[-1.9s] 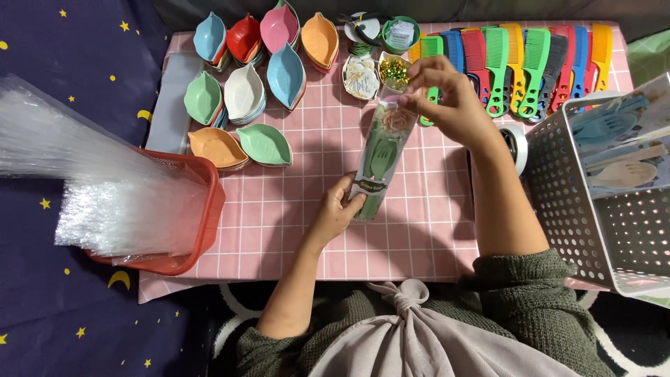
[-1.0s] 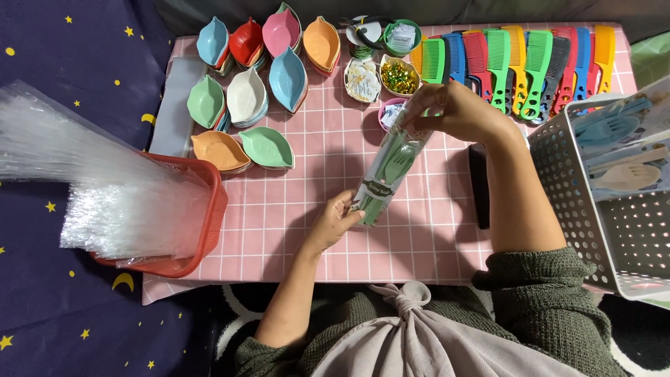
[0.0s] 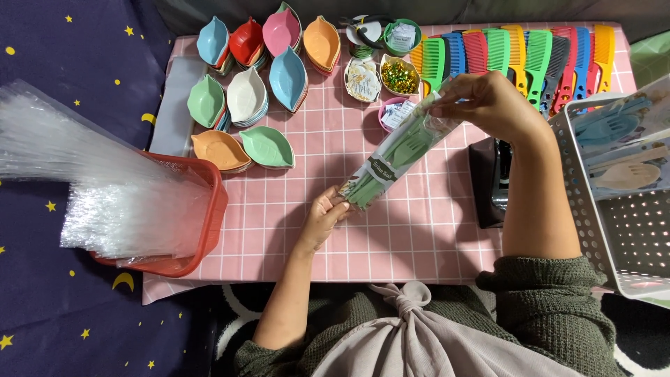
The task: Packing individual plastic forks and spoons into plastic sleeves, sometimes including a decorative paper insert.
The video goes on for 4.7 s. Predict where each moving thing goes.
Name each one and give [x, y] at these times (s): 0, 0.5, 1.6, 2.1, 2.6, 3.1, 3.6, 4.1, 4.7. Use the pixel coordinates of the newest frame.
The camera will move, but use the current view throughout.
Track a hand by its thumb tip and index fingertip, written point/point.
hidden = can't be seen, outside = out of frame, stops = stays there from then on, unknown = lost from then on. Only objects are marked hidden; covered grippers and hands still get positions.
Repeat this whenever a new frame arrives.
green cutlery set with floral insert in clear sleeve: [394, 158] [391, 159] [390, 171] [390, 178] [386, 171] [388, 176] [409, 170] [384, 171] [343, 155]
left hand: [348, 204]/[350, 187] [340, 200]/[341, 189] [331, 202]/[338, 183] [331, 201]/[338, 186] [331, 200]/[332, 189] [331, 202]/[336, 187] [358, 212]/[356, 192] [384, 168]/[380, 150] [316, 142]/[306, 133]
right hand: [436, 112]/[431, 108] [443, 122]/[437, 117] [463, 147]/[450, 148] [459, 154]/[448, 165] [459, 140]/[443, 141] [456, 152]/[438, 152] [455, 115]/[450, 115] [386, 154]/[378, 147] [381, 195]/[389, 159]

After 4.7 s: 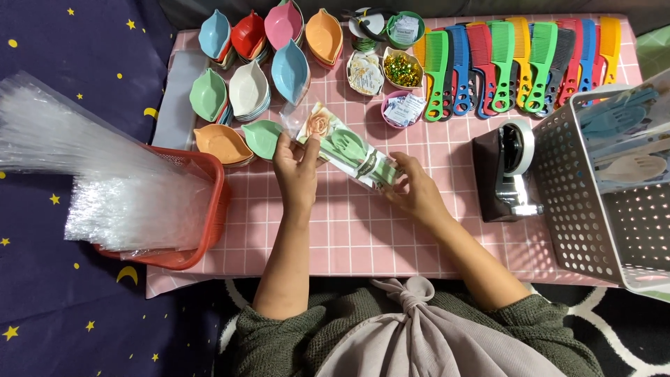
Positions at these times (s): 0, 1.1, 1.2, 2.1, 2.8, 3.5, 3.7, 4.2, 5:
green cutlery set with floral insert in clear sleeve: [347, 150] [348, 153] [349, 153] [365, 161] [369, 167] [348, 153] [369, 155] [368, 155] [380, 149]
left hand: [319, 137]/[309, 127] [326, 139]/[325, 130] [330, 141]/[326, 128] [364, 166]/[351, 139] [360, 152]/[357, 138] [317, 131]/[322, 121] [356, 144]/[361, 135] [373, 150]/[371, 132] [366, 132]/[367, 126]
right hand: [384, 190]/[393, 154] [386, 192]/[387, 164] [386, 192]/[387, 164] [386, 171]/[393, 147] [379, 169]/[382, 153] [383, 184]/[375, 177] [382, 164]/[385, 145] [388, 152]/[383, 153] [407, 123]/[409, 115]

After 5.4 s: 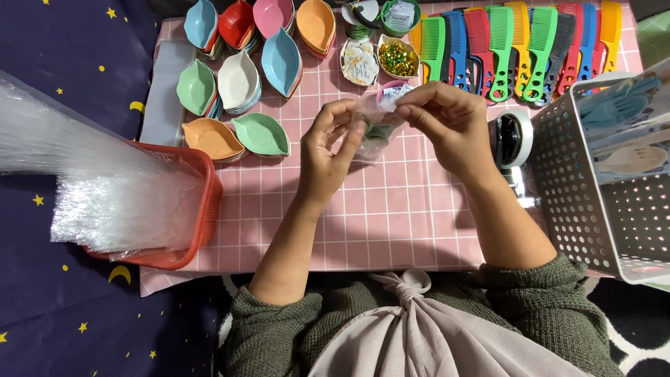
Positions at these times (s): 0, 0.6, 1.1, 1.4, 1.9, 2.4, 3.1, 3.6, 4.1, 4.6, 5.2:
green cutlery set with floral insert in clear sleeve: [374, 133] [384, 123] [386, 151] [383, 140] [381, 141] [377, 139] [386, 153] [393, 161] [405, 171] stops
left hand: [364, 124]/[360, 102] [365, 161]/[344, 133] [377, 131]/[380, 126] [365, 113]/[369, 112] [366, 130]/[370, 117] [364, 122]/[366, 121] [377, 143]/[376, 140] [373, 145]/[368, 140] [389, 163]/[388, 160] [390, 173]/[389, 168] [391, 171]/[391, 166]
right hand: [390, 111]/[394, 105] [422, 78]/[428, 72] [398, 124]/[402, 116] [417, 114]/[429, 105] [408, 131]/[410, 111] [408, 126]/[413, 125] [409, 135]/[406, 130] [406, 136]/[411, 130] [540, 187]/[543, 180] [524, 196]/[523, 194] [529, 210]/[527, 210]

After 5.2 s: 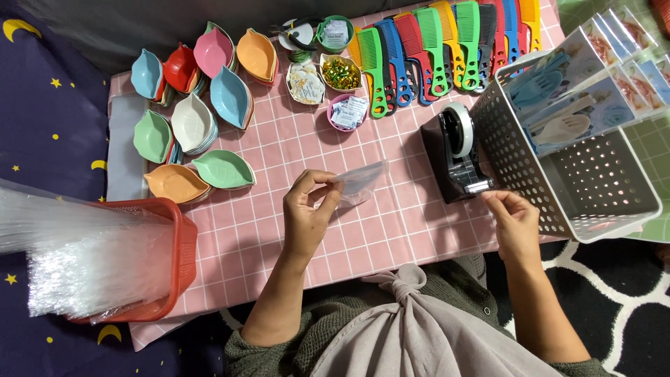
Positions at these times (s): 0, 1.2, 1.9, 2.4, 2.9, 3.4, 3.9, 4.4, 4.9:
green cutlery set with floral insert in clear sleeve: [358, 183] [354, 179] [353, 178] [353, 180] [358, 179] [356, 177] [357, 178] [310, 178] [314, 174]
left hand: [341, 184]/[339, 181] [339, 180]/[338, 177] [338, 179]/[336, 177] [340, 181]/[338, 179] [349, 191]/[347, 189] [347, 194]/[346, 192] [333, 184]/[313, 159] [311, 151]/[316, 149] [282, 148]/[309, 138]
right hand: [480, 194]/[479, 194] [480, 194]/[475, 198] [413, 210]/[402, 207] [380, 187]/[363, 177] [362, 180]/[362, 175] [360, 175]/[379, 160] [364, 189]/[373, 185] [335, 188]/[338, 174] [344, 175]/[351, 185]

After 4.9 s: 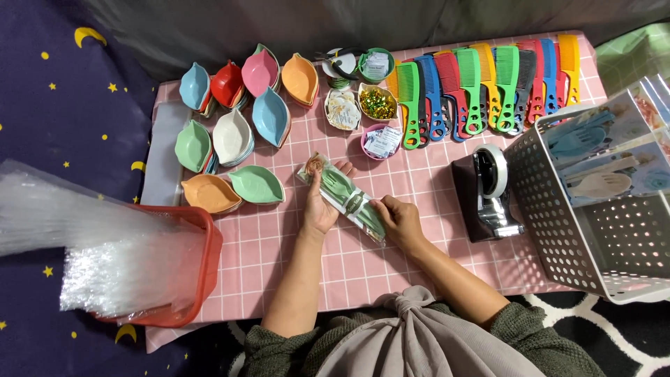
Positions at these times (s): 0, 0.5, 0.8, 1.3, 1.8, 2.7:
green cutlery set with floral insert in clear sleeve: [343, 198] [345, 199] [372, 200] outside [592, 191] [596, 195]
left hand: [315, 170]/[341, 162] [317, 171]/[345, 167] [316, 170]/[353, 166] stops
right hand: [373, 203]/[379, 213] [370, 208]/[373, 205] [384, 212]/[384, 205] [666, 211]/outside [586, 226]/[583, 219] [578, 219]/[563, 215]

